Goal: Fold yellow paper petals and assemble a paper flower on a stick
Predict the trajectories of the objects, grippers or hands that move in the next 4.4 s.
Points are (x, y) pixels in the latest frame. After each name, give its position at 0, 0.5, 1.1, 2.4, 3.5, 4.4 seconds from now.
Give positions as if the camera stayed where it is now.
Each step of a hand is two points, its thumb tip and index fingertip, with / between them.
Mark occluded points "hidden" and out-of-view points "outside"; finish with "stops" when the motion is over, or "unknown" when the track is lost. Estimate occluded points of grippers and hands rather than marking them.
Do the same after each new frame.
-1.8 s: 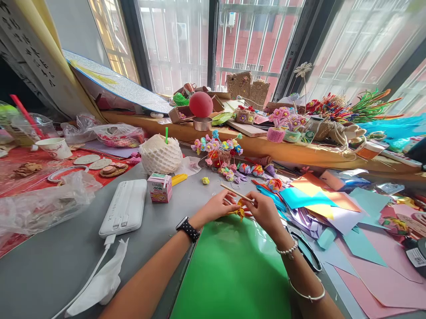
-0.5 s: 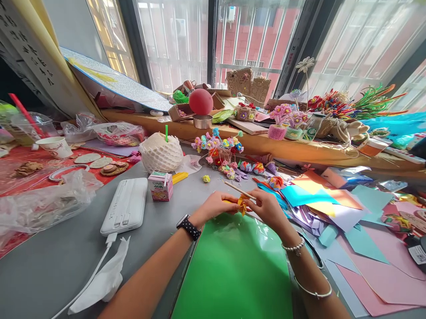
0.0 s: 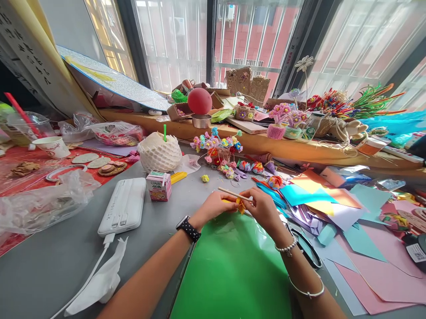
yellow-orange folded paper flower: (240, 206) (241, 205) (240, 204) (234, 196) (237, 201) (240, 199)
left hand: (241, 206)/(243, 203) (238, 207)/(241, 203) (240, 205)/(242, 203) (239, 196)/(239, 196) (242, 203)/(243, 198) (238, 195)/(236, 191)

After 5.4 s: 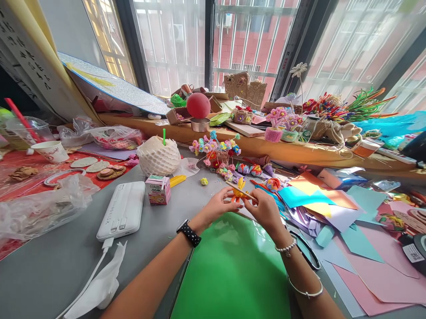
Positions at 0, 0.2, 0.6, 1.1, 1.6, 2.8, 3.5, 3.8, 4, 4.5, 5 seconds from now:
yellow-orange folded paper flower: (238, 194) (236, 192) (237, 196) (236, 197) (235, 201) (234, 199) (234, 198) (236, 199) (241, 196) (237, 205) (235, 206)
thin wooden stick: (252, 198) (250, 199) (253, 197) (252, 198) (250, 203) (246, 203) (250, 201) (249, 199) (251, 197) (255, 207) (254, 207)
left hand: (243, 205)/(241, 189) (239, 205)/(238, 188) (239, 202)/(241, 194) (247, 212)/(242, 197) (242, 210)/(243, 202) (244, 207)/(240, 206) (243, 202)/(235, 200) (242, 198)/(237, 200) (235, 193)/(228, 189) (236, 204)/(237, 203) (232, 204)/(235, 204)
right hand: (245, 199)/(251, 205) (242, 200)/(246, 205) (241, 200)/(242, 198) (241, 202)/(241, 205) (239, 203)/(238, 205) (242, 202)/(242, 204) (242, 199)/(242, 203) (243, 198)/(242, 200) (245, 196)/(244, 199) (239, 203)/(240, 207) (238, 205)/(239, 206)

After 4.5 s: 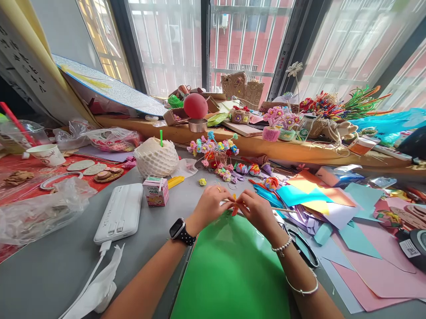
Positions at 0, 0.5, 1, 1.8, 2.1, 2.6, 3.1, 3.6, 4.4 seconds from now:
yellow-orange folded paper flower: (235, 205) (233, 206) (231, 207) (240, 191) (239, 188) stops
thin wooden stick: (253, 206) (252, 206) (251, 207) (249, 199) stops
left hand: (234, 203)/(236, 203) (230, 204)/(233, 204) (228, 204)/(231, 206) (232, 194)/(227, 180) (235, 197)/(230, 178) (240, 202)/(237, 188) (241, 202)/(238, 186) stops
right hand: (237, 203)/(238, 207) (236, 204)/(237, 206) (233, 204)/(237, 208) (241, 196)/(250, 204) (240, 194)/(249, 203) (238, 197)/(244, 200) (238, 198)/(243, 205) (238, 198)/(244, 202) (240, 196)/(244, 200)

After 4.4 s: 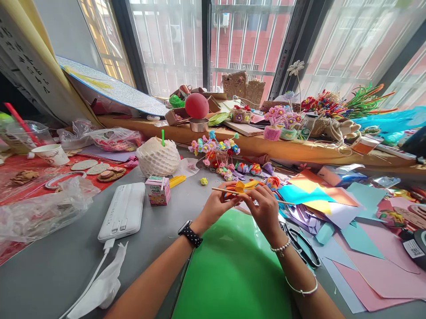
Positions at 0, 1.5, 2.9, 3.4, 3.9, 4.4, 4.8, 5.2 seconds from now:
yellow-orange folded paper flower: (240, 187) (239, 190) (234, 195) (233, 189) (236, 185) (238, 189) (244, 196) (242, 196)
thin wooden stick: (250, 196) (251, 199) (253, 199) (255, 192) (258, 190) (258, 191) (257, 195) (255, 198)
left hand: (241, 199)/(239, 184) (242, 202)/(238, 188) (241, 205)/(237, 195) (236, 199)/(230, 185) (234, 193)/(230, 179) (241, 201)/(243, 193) (239, 201)/(245, 192) (238, 196)/(241, 191)
right hand: (242, 195)/(245, 200) (240, 199)/(247, 205) (243, 198)/(243, 198) (246, 195)/(244, 194) (248, 191)/(246, 191) (247, 190)/(245, 190) (246, 191)/(242, 192) (243, 197)/(238, 190)

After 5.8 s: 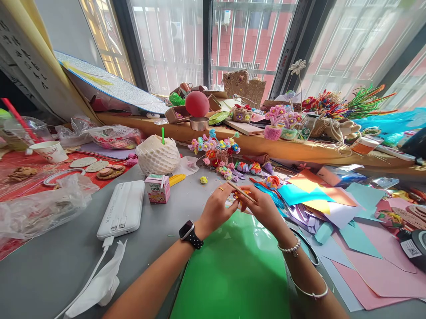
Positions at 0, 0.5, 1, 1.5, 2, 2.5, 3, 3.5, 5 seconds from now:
yellow-orange folded paper flower: (238, 198) (234, 199) (238, 203) (237, 213) (239, 221) (238, 223) (238, 223) (239, 222) (241, 209)
left hand: (237, 200)/(240, 191) (234, 201)/(236, 192) (237, 198)/(238, 192) (240, 204)/(238, 199) (239, 210)/(237, 205) (239, 209)/(238, 205) (239, 211)/(238, 205) (237, 210)/(236, 205) (238, 201)/(233, 199)
right hand: (239, 197)/(236, 191) (239, 196)/(242, 194) (240, 196)/(245, 194) (239, 201)/(244, 202) (239, 205)/(243, 206) (242, 207)/(242, 208) (240, 207)/(242, 207) (240, 206)/(242, 206) (243, 200)/(243, 201)

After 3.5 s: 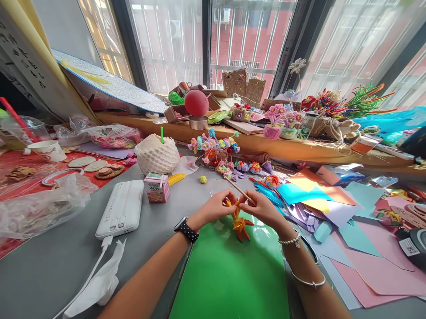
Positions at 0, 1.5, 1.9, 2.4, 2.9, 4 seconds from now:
yellow-orange folded paper flower: (238, 221) (241, 208) (241, 211) (235, 218) (237, 216) (234, 213)
left hand: (237, 209)/(236, 204) (237, 200)/(232, 198) (241, 200)/(235, 194) (240, 201)/(234, 196) (238, 201)/(238, 199) (235, 199)/(235, 198)
right hand: (240, 205)/(241, 206) (243, 199)/(242, 201) (242, 200)/(238, 195) (242, 205)/(239, 207) stops

